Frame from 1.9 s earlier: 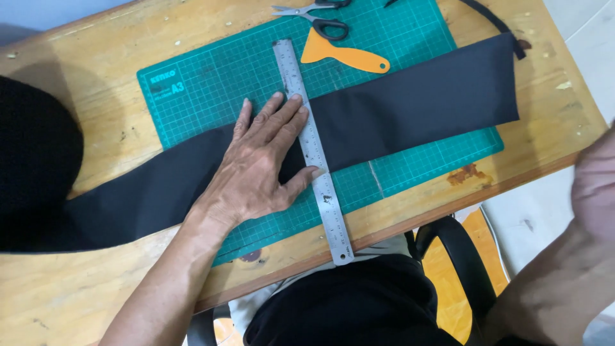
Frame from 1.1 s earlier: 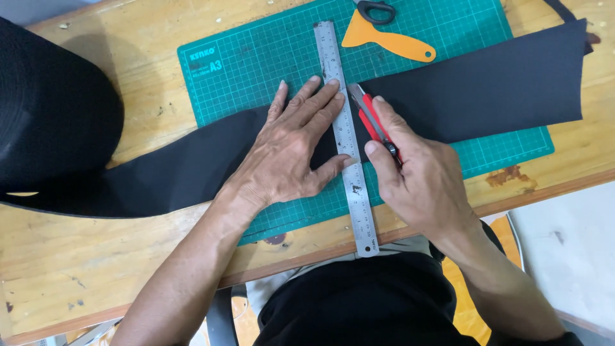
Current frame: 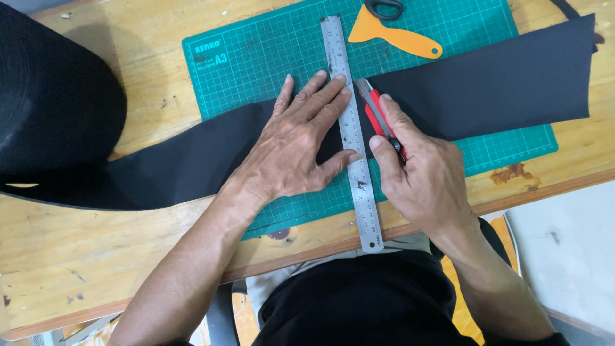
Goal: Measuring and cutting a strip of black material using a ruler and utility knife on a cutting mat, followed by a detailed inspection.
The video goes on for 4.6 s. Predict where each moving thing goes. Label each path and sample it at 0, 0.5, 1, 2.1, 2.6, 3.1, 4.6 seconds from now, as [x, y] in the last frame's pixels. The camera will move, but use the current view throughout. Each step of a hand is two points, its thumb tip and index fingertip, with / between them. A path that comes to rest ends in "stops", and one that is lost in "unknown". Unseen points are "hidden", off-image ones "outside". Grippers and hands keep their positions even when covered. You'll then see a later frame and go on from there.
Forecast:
red utility knife: [381, 118] [365, 119] [361, 122] [374, 179] [380, 205] [374, 117] [375, 175]
long black fabric strip: [202, 159] [199, 161] [189, 165] [193, 164] [197, 162] [190, 164] [190, 166]
right hand: [377, 139]/[383, 97] [357, 153]/[371, 98] [369, 161]/[360, 97] [379, 216]/[372, 148] [397, 251]/[381, 183] [375, 151]/[375, 89] [379, 212]/[372, 146]

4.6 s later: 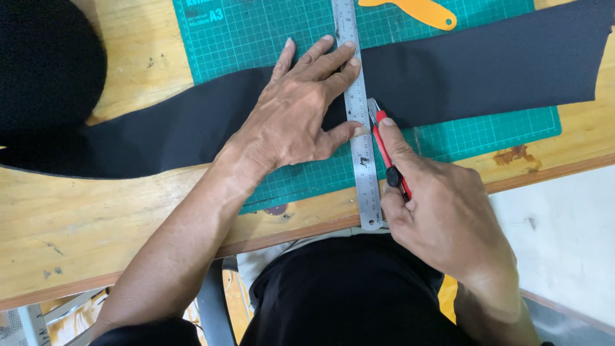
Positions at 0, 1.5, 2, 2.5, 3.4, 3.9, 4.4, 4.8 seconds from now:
steel ruler: [357, 108] [355, 107] [357, 106] [355, 113] [184, 129] [192, 154] stops
red utility knife: [386, 149] outside hidden hidden [583, 70] [548, 18] outside [479, 7]
long black fabric strip: [187, 127] [179, 131] [179, 130] [176, 135] [26, 180] [46, 182] stops
rectangular black fabric piece: hidden [495, 53] [528, 36] [548, 26] [455, 35] [391, 53] [333, 52] [311, 43]
left hand: [362, 129]/[358, 60] [360, 129]/[357, 58] [363, 129]/[358, 58] [364, 145]/[337, 39] [180, 162]/[136, 72] [245, 76]/[225, 54] [236, 47]/[219, 20] [204, 25]/[200, 14]
right hand: [388, 188]/[385, 118] [604, 35]/[593, 67] unknown

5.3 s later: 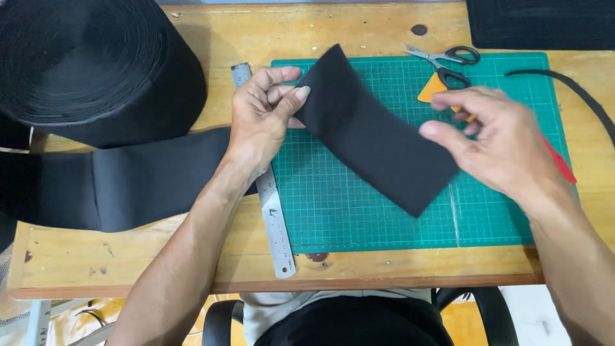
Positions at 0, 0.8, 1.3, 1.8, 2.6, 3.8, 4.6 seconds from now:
rectangular black fabric piece: [375, 135] [368, 98] [358, 93] [356, 92] [360, 84] [346, 71] [343, 71]
left hand: [305, 90]/[299, 74] [322, 103]/[306, 77] [314, 103]/[300, 96] [320, 109]/[317, 76] [319, 124]/[319, 64] [315, 102]/[296, 67] [313, 107]/[297, 70]
right hand: [428, 130]/[429, 103] [386, 104]/[402, 105] [386, 101]/[383, 107] [391, 106]/[386, 94] [406, 92]/[397, 79] [394, 110]/[390, 85] [393, 111]/[388, 91]

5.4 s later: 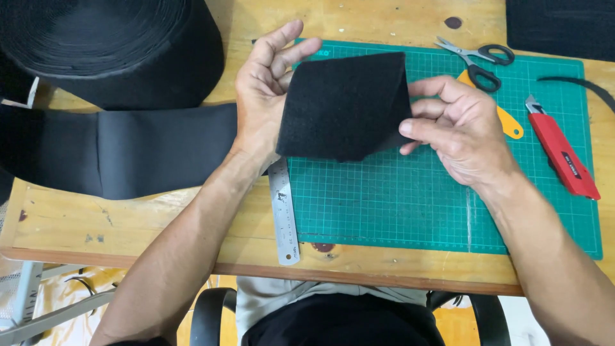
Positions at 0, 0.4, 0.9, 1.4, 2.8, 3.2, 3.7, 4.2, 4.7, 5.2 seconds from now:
rectangular black fabric piece: [346, 106] [332, 89] [332, 74] [360, 49] [391, 127] [403, 110] [376, 100] [373, 104] [375, 102] [359, 133]
left hand: [325, 73]/[297, 26] [298, 43]/[304, 49] [285, 39]/[279, 22] [298, 46]/[298, 30] [362, 121]/[356, 108] [358, 98]/[363, 97] [351, 112]/[347, 62] [341, 98]/[331, 41] [335, 93]/[328, 53] [311, 61]/[304, 52]
right hand: [400, 129]/[404, 95] [406, 131]/[395, 117] [417, 135]/[412, 83] [457, 73]/[470, 63] [421, 111]/[445, 61] [458, 90]/[478, 79] [432, 150]/[425, 122] [411, 115]/[440, 76] [409, 112]/[433, 79] [395, 138]/[408, 101]

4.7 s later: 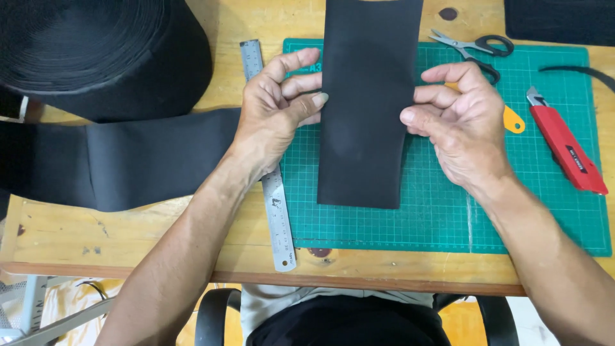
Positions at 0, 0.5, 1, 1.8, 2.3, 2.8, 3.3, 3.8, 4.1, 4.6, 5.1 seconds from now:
rectangular black fabric piece: [367, 104] [352, 137] [349, 138] [353, 121] [361, 100] [360, 92] [360, 85] [360, 78] [360, 71] [355, 74] [354, 75]
left hand: [324, 97]/[316, 55] [298, 66]/[291, 55] [297, 68]/[283, 63] [323, 91]/[322, 69] [330, 100]/[331, 68] [313, 89]/[326, 51] [311, 97]/[321, 51] [316, 104]/[319, 41] [315, 97]/[307, 38] [316, 86]/[309, 61] [313, 85]/[311, 64]
right hand: [403, 114]/[426, 78] [389, 141]/[401, 101] [386, 140]/[398, 104] [384, 129]/[406, 103] [403, 111]/[419, 94] [400, 115]/[421, 92] [400, 114]/[417, 93] [407, 106]/[416, 90] [401, 113]/[417, 91] [395, 121]/[412, 97] [396, 120]/[412, 97]

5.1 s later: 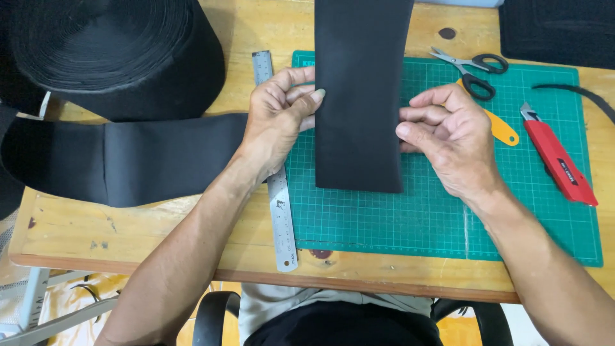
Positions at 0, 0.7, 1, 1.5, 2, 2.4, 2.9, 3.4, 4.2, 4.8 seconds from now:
rectangular black fabric piece: [359, 85] [362, 92] [361, 98] [361, 106] [343, 90] [352, 106] [358, 139] [363, 94] [367, 92] [369, 81]
left hand: [321, 92]/[319, 74] [324, 96]/[321, 79] [326, 95]/[323, 80] [328, 98]/[330, 80] [305, 79]/[303, 61] [317, 90]/[317, 76] [323, 81]/[340, 89] [338, 106]/[322, 92] [325, 97]/[312, 94] [327, 104]/[323, 86]
right hand: [398, 128]/[413, 107] [397, 128]/[412, 107] [395, 132]/[412, 106] [392, 134]/[412, 105] [381, 157]/[389, 120] [400, 129]/[415, 102] [432, 99]/[444, 100] [372, 176]/[367, 115] [405, 124]/[412, 107] [415, 107]/[413, 102]

